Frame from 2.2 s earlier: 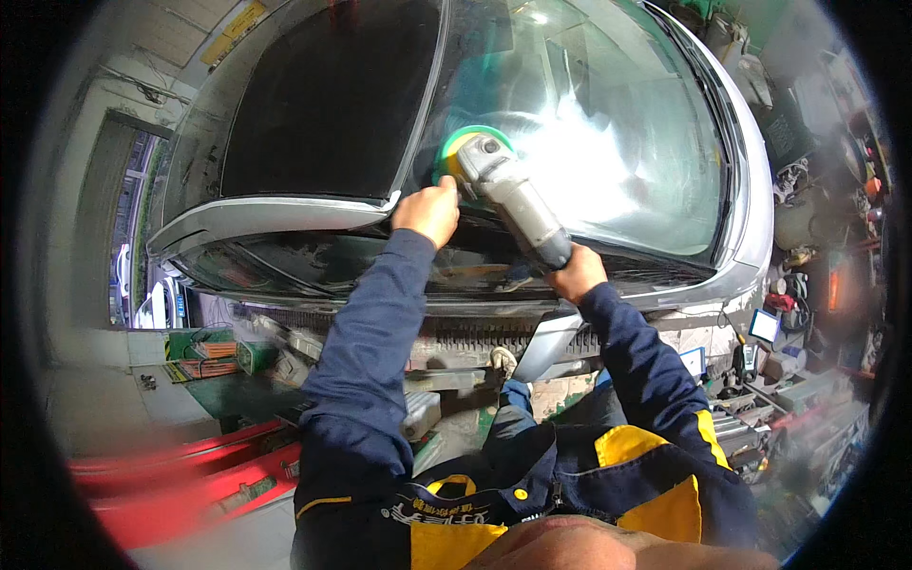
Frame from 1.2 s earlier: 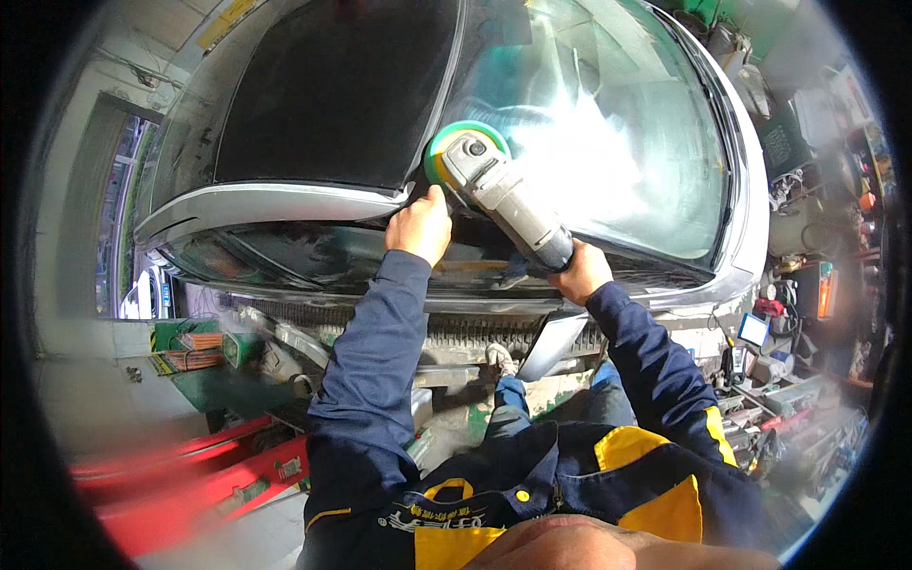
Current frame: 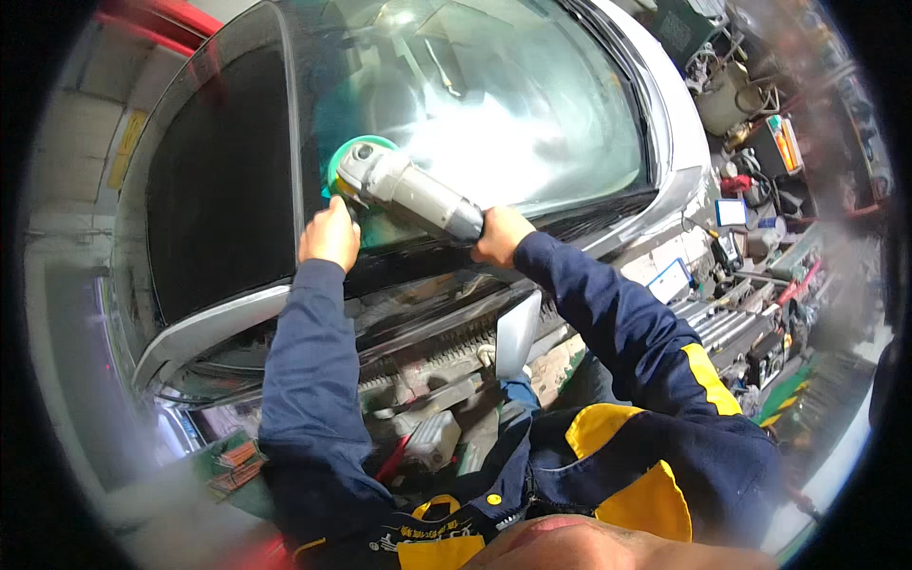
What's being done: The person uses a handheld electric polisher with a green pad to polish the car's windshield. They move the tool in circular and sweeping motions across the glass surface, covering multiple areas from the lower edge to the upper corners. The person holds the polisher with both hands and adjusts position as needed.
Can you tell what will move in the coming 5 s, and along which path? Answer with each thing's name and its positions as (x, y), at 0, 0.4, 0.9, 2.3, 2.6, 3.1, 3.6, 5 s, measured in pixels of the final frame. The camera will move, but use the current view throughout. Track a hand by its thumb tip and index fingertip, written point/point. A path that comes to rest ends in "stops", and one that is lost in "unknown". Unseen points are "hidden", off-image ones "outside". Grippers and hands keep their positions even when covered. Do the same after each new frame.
electric polisher with green pad: (406, 188) (518, 193) (508, 206) (480, 218) (526, 201) (473, 210) (512, 200) (454, 205)
left hand: (352, 225)/(337, 212) (466, 209)/(457, 205) (455, 226)/(444, 219) (440, 241)/(417, 234) (492, 222)/(467, 218) (432, 231)/(406, 230) (464, 218)/(436, 221) (404, 221)/(378, 222)
right hand: (476, 250)/(486, 234) (569, 265)/(571, 249) (561, 274)/(561, 258) (539, 275)/(540, 260) (574, 268)/(574, 255) (535, 268)/(532, 256) (564, 267)/(562, 257) (517, 263)/(519, 260)

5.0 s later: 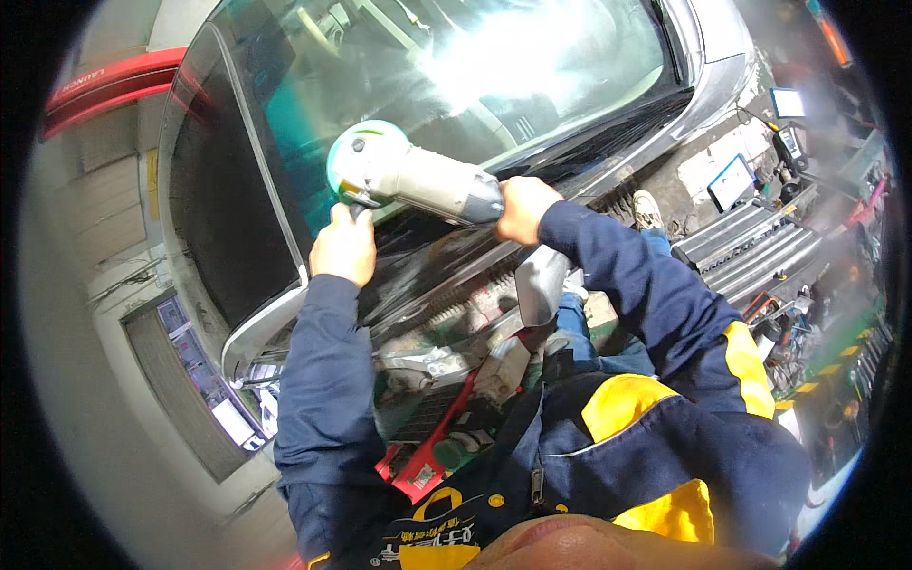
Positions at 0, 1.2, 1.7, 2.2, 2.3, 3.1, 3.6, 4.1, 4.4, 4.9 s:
electric polisher with green pad: (418, 177) (504, 152) (481, 148) (486, 160) (468, 148) (510, 124) (512, 127) (441, 176) (546, 114) (571, 107)
left hand: (367, 213)/(346, 219) (455, 191)/(438, 204) (437, 192)/(423, 205) (438, 203)/(424, 215) (424, 195)/(412, 208) (455, 153)/(440, 160) (458, 153)/(442, 160) (401, 215)/(379, 224) (502, 142)/(473, 149) (531, 133)/(502, 138)
right hand: (507, 223)/(513, 215) (618, 206)/(627, 185) (604, 205)/(615, 183) (603, 206)/(613, 186) (593, 198)/(603, 179) (603, 191)/(614, 168) (602, 191)/(614, 169) (541, 214)/(542, 199) (620, 184)/(618, 170) (637, 183)/(636, 167)

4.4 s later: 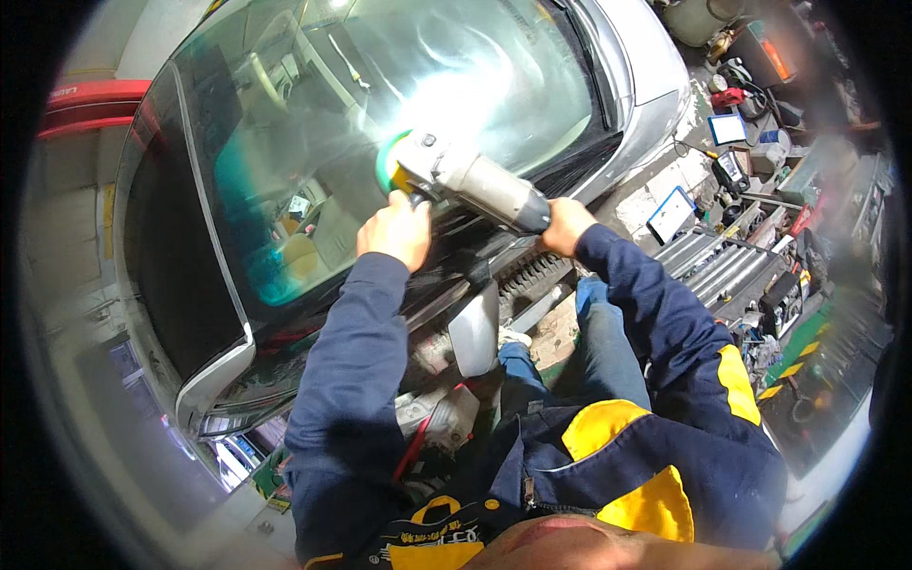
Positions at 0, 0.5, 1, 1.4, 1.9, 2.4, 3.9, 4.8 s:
electric polisher with green pad: (467, 175) (493, 167) (482, 182) (577, 145) (502, 159) (561, 148) (535, 166) (571, 157)
left hand: (424, 206)/(399, 213) (452, 196)/(427, 201) (446, 212)/(418, 218) (549, 151)/(523, 149) (475, 177)/(446, 178) (535, 154)/(508, 146) (504, 162)/(476, 153) (534, 155)/(507, 148)
right hand: (541, 237)/(541, 223) (560, 234)/(560, 217) (553, 238)/(550, 220) (613, 219)/(613, 207) (552, 230)/(554, 210) (589, 228)/(589, 213) (567, 244)/(566, 237) (611, 210)/(606, 227)

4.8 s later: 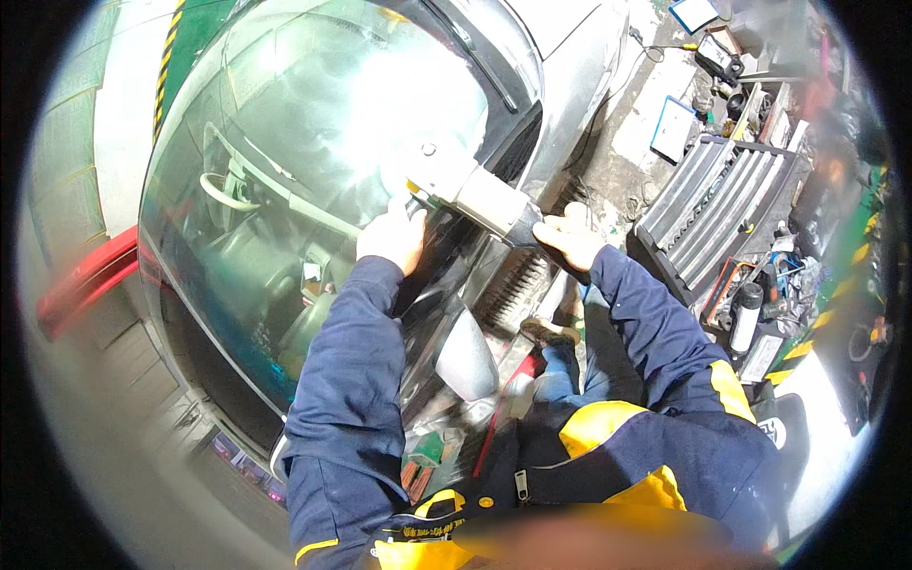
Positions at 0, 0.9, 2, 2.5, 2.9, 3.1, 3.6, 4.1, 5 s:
electric polisher with green pad: (465, 185) (443, 191) (449, 177) (455, 146) (430, 196) (466, 151) (451, 177) (414, 231) (374, 270)
left hand: (420, 210)/(397, 210) (403, 222)/(380, 225) (405, 206)/(384, 205) (406, 165)/(381, 166) (391, 220)/(367, 220) (418, 172)/(393, 169) (404, 194)/(378, 185) (373, 262)/(350, 261) (349, 313)/(335, 322)
right hand: (532, 226)/(542, 238) (512, 249)/(521, 226) (506, 228)/(527, 210) (514, 208)/(521, 191) (501, 254)/(507, 234) (520, 215)/(527, 199) (503, 242)/(516, 222) (489, 279)/(496, 258) (463, 279)/(460, 264)

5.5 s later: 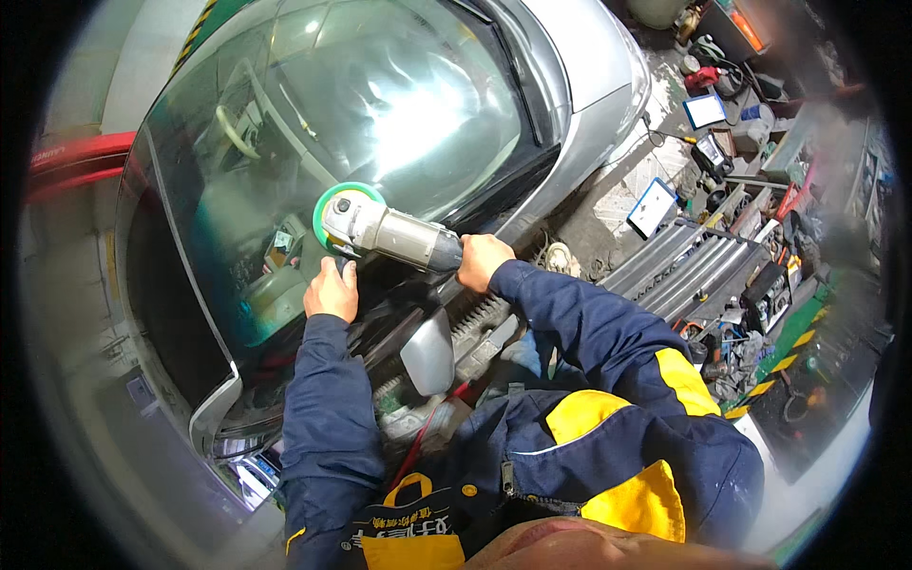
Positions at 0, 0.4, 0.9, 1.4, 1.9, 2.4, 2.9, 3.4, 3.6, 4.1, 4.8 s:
electric polisher with green pad: (388, 231) (317, 265) (262, 311) (270, 298) (292, 298) (298, 296) (396, 219) (485, 133) (506, 123) (387, 183) (275, 255)
left hand: (351, 264)/(331, 271) (289, 300)/(276, 306) (250, 342)/(245, 348) (256, 332)/(250, 337) (271, 329)/(263, 332) (279, 331)/(271, 335) (363, 255)/(343, 263) (447, 141)/(430, 148) (468, 121)/(451, 126) (352, 206)/(334, 217) (255, 291)/(250, 303)
right hand: (465, 264)/(464, 254) (394, 290)/(398, 282) (329, 321)/(335, 311) (340, 319)/(346, 304) (368, 322)/(377, 309) (374, 318)/(379, 300) (475, 262)/(477, 244) (536, 208)/(541, 194) (545, 202)/(552, 194) (461, 233)/(465, 218) (344, 261)/(352, 253)

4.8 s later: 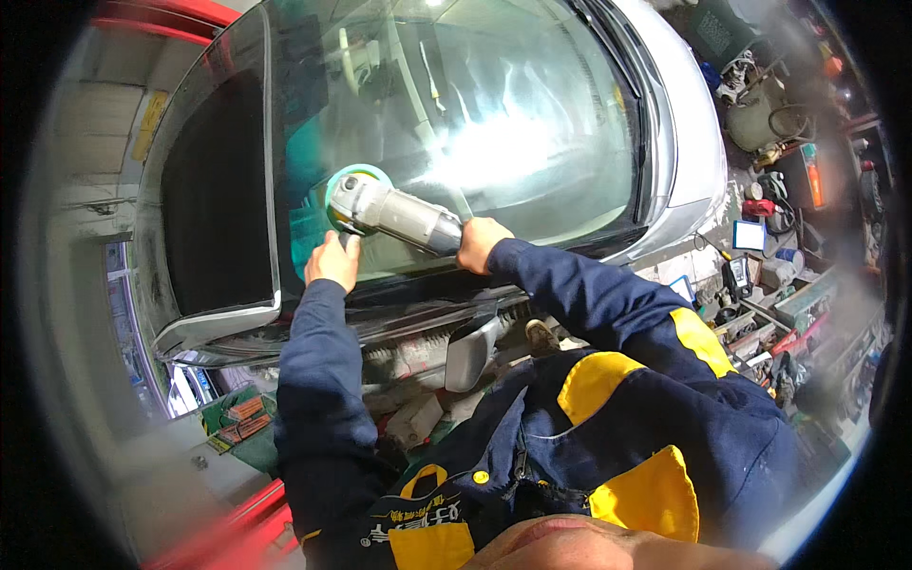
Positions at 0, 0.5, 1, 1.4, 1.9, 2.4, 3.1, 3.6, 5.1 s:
electric polisher with green pad: (393, 212) (534, 199) (616, 173) (633, 160) (519, 177) (371, 202) (536, 156) (621, 149) (639, 189)
left hand: (355, 237)/(336, 244) (500, 206)/(473, 204) (593, 163)/(575, 150) (610, 139)/(597, 117) (485, 179)/(458, 177) (334, 225)/(316, 232) (501, 153)/(474, 150) (598, 132)/(576, 122) (622, 162)/(622, 137)
right hand: (465, 251)/(471, 246) (572, 273)/(574, 263) (625, 245)/(629, 245) (631, 228)/(634, 229) (552, 252)/(559, 241) (443, 240)/(448, 236) (568, 223)/(576, 224) (623, 212)/(627, 219) (633, 255)/(634, 259)

